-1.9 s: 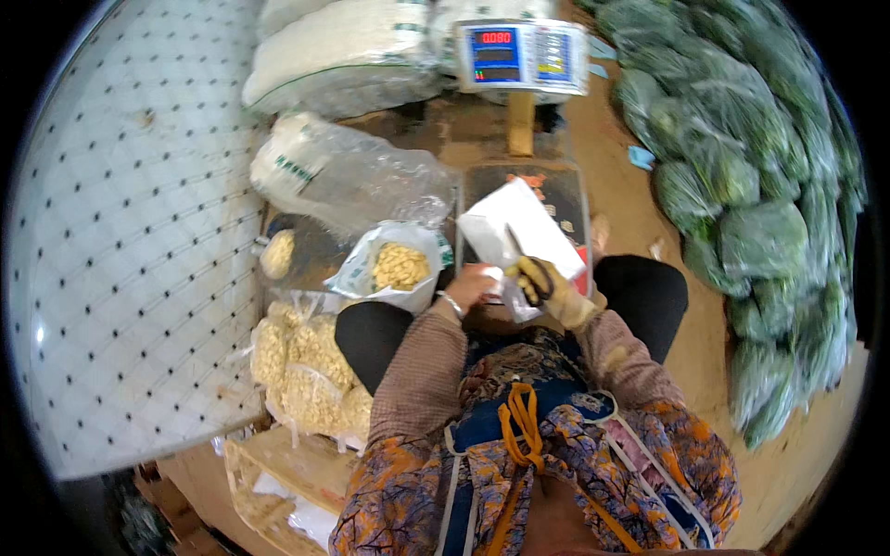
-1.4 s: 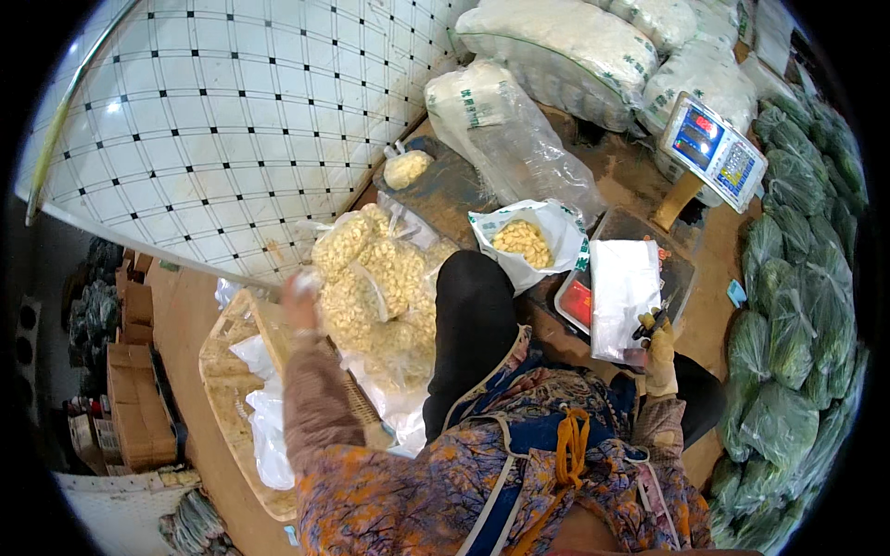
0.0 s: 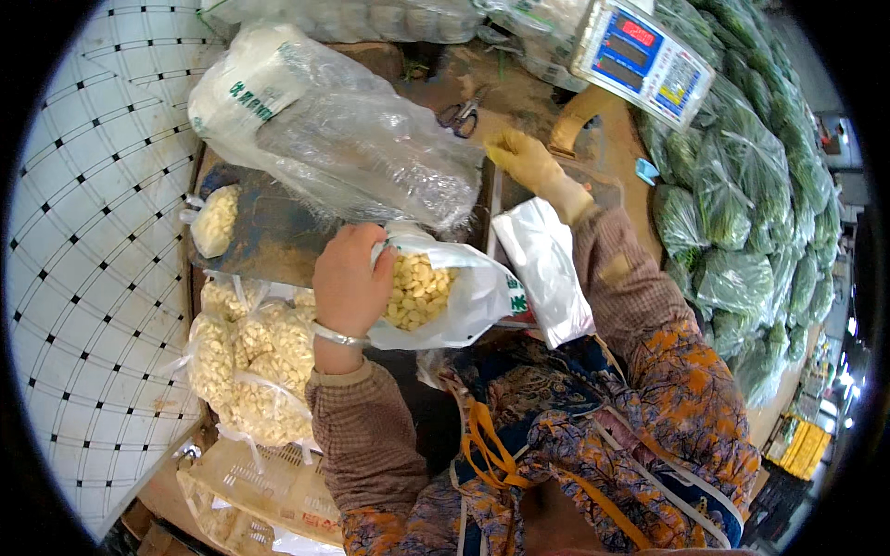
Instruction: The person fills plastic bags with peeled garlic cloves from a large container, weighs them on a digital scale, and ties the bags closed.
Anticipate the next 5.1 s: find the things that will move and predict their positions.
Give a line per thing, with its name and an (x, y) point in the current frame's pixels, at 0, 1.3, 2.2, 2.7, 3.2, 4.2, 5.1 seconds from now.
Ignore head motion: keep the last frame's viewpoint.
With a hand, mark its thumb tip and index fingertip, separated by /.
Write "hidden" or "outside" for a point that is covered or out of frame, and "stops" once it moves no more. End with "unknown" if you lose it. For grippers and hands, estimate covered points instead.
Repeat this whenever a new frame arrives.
stack of folded white plastic bags: (544, 270) (394, 103) (386, 131) stops
white garlic bag with green print: (434, 292) (451, 304) stops
clear plastic bag: hidden hidden (418, 100) (579, 222) (624, 345) (655, 431) (683, 329)
left hand: (387, 250)/(380, 238) (432, 139)/(420, 144) (398, 118)/(397, 125) (474, 193)/(468, 188) (545, 309)/(532, 304) (589, 334)/(606, 317) (516, 240)/(517, 223)
right hand: (491, 157)/(492, 147) (450, 136)/(455, 129) (514, 65)/(512, 57) (652, 184)/(634, 159) (607, 286)/(605, 293) (639, 322)/(643, 307) (712, 281)/(714, 260)

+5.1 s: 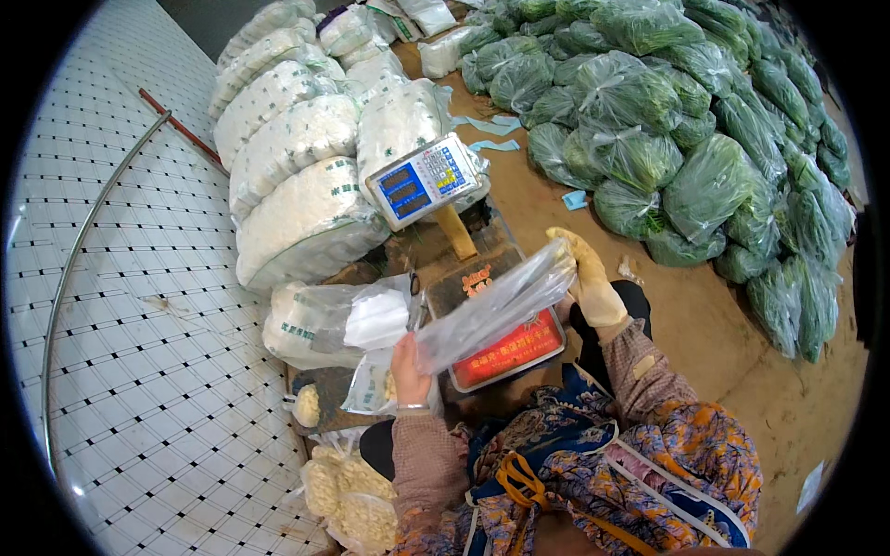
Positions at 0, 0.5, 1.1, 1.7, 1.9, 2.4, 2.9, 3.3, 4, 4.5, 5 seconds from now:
white garlic bag with green print: (378, 386) (378, 386) (378, 386) (383, 400) (428, 378) (481, 341) (501, 355) (490, 342) (493, 329) (494, 309) (480, 308)
clear plastic bag: (494, 309) (479, 318) (459, 323) (459, 323) (459, 323) (526, 301) (489, 296) (494, 277) (494, 277) (494, 277) (442, 312)
left hand: (407, 337)/(412, 328) (512, 361)/(503, 345) (377, 395)/(352, 395) (346, 408)/(367, 378) (406, 369)/(428, 354) (459, 325)/(443, 326) (452, 332)/(449, 331) (474, 404)/(462, 400) (484, 356)/(499, 350) (493, 335)/(479, 326) (424, 335)/(425, 338)
right hand: (563, 245)/(556, 230) (528, 304)/(525, 281) (448, 374)/(437, 330) (392, 395)/(391, 386) (428, 365)/(424, 352) (471, 310)/(473, 297) (490, 331)/(489, 322) (521, 336)/(524, 310) (523, 330)/(527, 338) (515, 328)/(509, 323) (494, 297)/(474, 302)

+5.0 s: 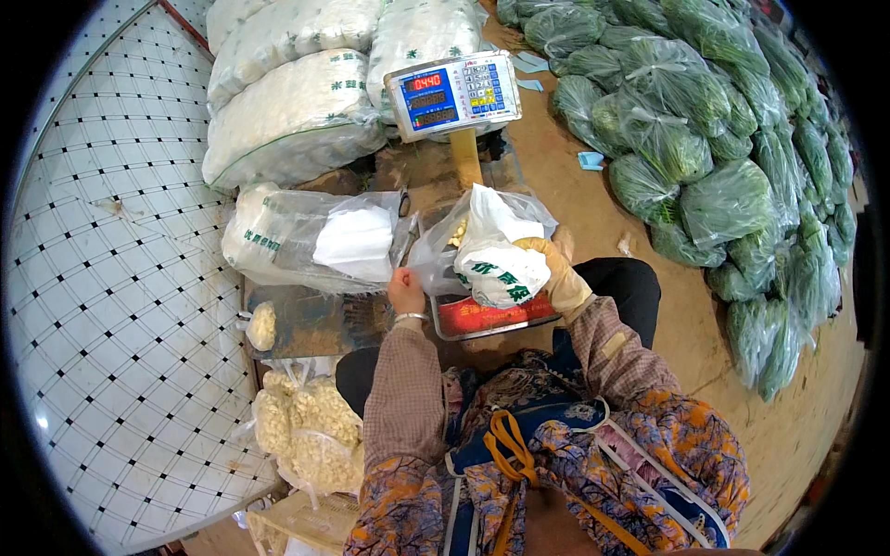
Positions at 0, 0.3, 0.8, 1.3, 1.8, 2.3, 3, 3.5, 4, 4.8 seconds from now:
white garlic bag with green print: (499, 256) (508, 265) (525, 277) (511, 266) (489, 273) (506, 298) (496, 298) (510, 280) (508, 280) (508, 316)
clear plastic bag: (444, 246) (494, 220) stops
left hand: (415, 267)/(414, 271) (468, 291)/(500, 296) (469, 275)/(496, 265) (447, 252)/(482, 244) (435, 249)/(472, 245) (437, 252)/(464, 246) (444, 234)/(466, 229) (448, 237)/(475, 244) (467, 256)/(485, 252) (451, 248)/(482, 249)
right hand: (518, 248)/(491, 247) (532, 267)/(510, 265) (558, 281)/(531, 266) (545, 257)/(519, 246) (514, 290)/(498, 273) (533, 324)/(519, 295) (520, 353)/(516, 312) (555, 278)/(521, 264) (550, 263)/(517, 252) (543, 335)/(519, 310)

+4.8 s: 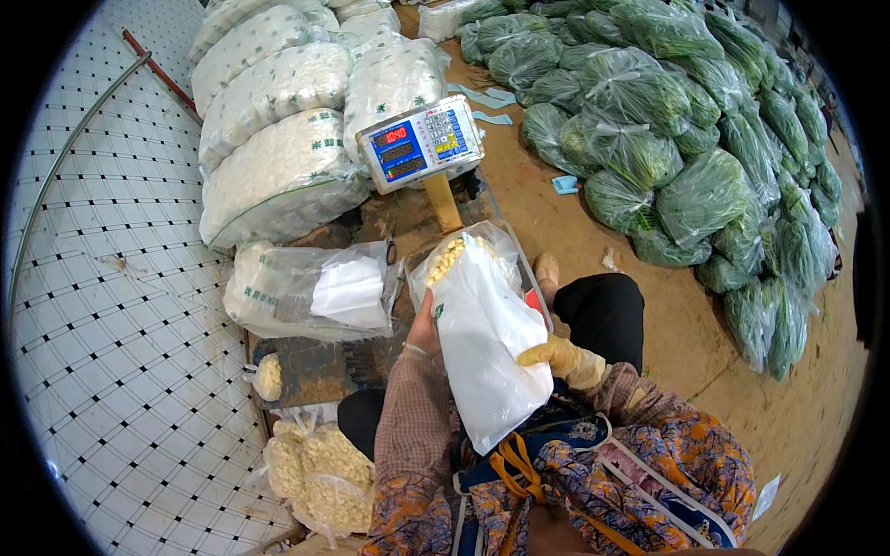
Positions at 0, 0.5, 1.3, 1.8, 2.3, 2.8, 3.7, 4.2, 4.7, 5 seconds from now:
white garlic bag with green print: (488, 343) (473, 330) (361, 349) (360, 349) (367, 348) (371, 346) (364, 342) (351, 346) (345, 348) (349, 357)
left hand: (430, 288)/(460, 286) (408, 266)/(428, 259) (305, 344)/(308, 333) (334, 349)/(324, 348) (332, 347)/(328, 358) (333, 343)/(330, 351) (322, 342)/(319, 351) (319, 347)/(316, 354) (310, 343)/(309, 353) (307, 342)/(305, 354)
right hand: (521, 357)/(498, 337) (510, 382)/(500, 344) (427, 362)/(418, 340) (459, 301)/(460, 263) (474, 264)/(476, 255) (368, 355)/(366, 348) (454, 269)/(455, 264) (365, 365)/(365, 361) (358, 371)/(356, 366) (365, 353)/(362, 347)

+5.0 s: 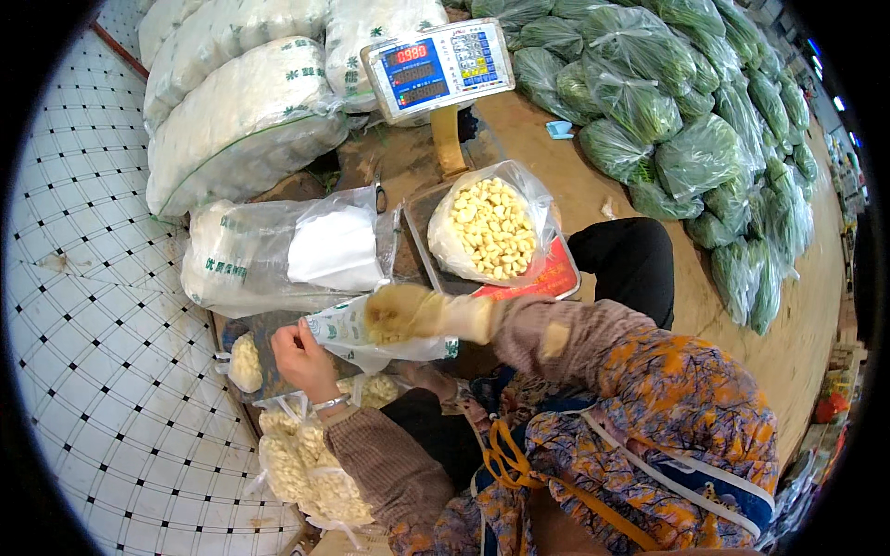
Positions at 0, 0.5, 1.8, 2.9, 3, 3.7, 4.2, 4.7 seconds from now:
white garlic bag with green print: (364, 335) (392, 339) stops
clear plastic bag: (491, 225) (491, 225) (515, 256) (523, 279) (526, 281) (512, 273) (515, 264) (514, 265)
left hand: (304, 321)/(303, 337) (415, 299)/(395, 290) (460, 245)/(433, 218) (486, 250)/(481, 240) (492, 253)/(484, 247) (472, 266)/(480, 272) (460, 261)/(465, 268) (477, 252)/(494, 254)
right hand: (381, 326)/(375, 318) (499, 231)/(492, 215) (545, 228)/(542, 203) (523, 246)/(515, 252) (521, 242)/(500, 259) (510, 204)/(496, 217) (518, 202)/(511, 214) (507, 259)/(511, 260)

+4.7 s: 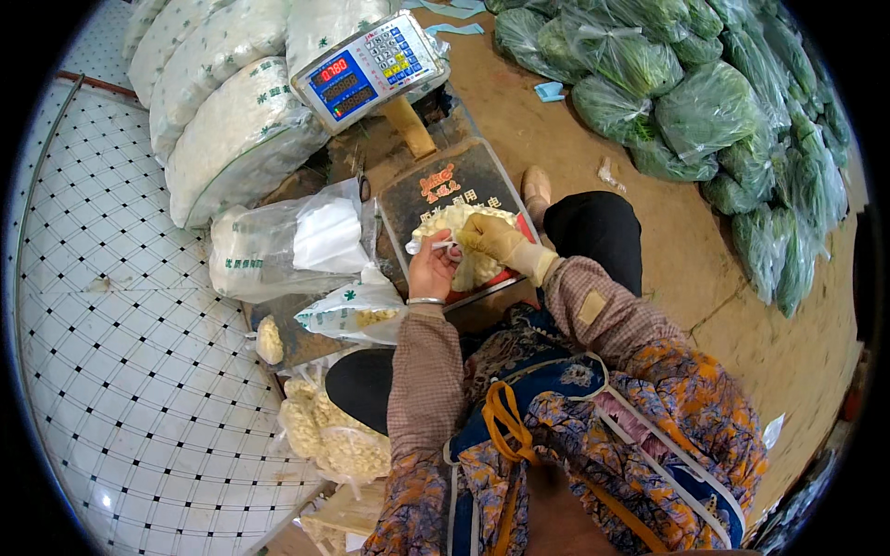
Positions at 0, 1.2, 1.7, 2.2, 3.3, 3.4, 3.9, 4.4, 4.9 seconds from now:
clear plastic bag: (466, 247) (450, 259) (280, 438) (310, 414) stops
clear plastic bag: hidden hidden hidden hidden (290, 271) (289, 270) (298, 255) (334, 271) (371, 293)
left hand: (429, 238)/(449, 238) (425, 245)/(438, 254) (254, 407)/(269, 403) (280, 346)/(283, 340) (293, 273)/(296, 266) (297, 266)/(294, 257) (288, 276)/(276, 247) (307, 286)/(293, 254) (333, 313)/(309, 310)
right hand: (457, 243)/(467, 242) (459, 204)/(455, 203) (485, 186)/(477, 186) (435, 212)/(429, 206) (301, 271)/(292, 258) (303, 282)/(292, 267) (332, 205)/(318, 238) (378, 206)/(351, 208) (381, 258)/(385, 257)

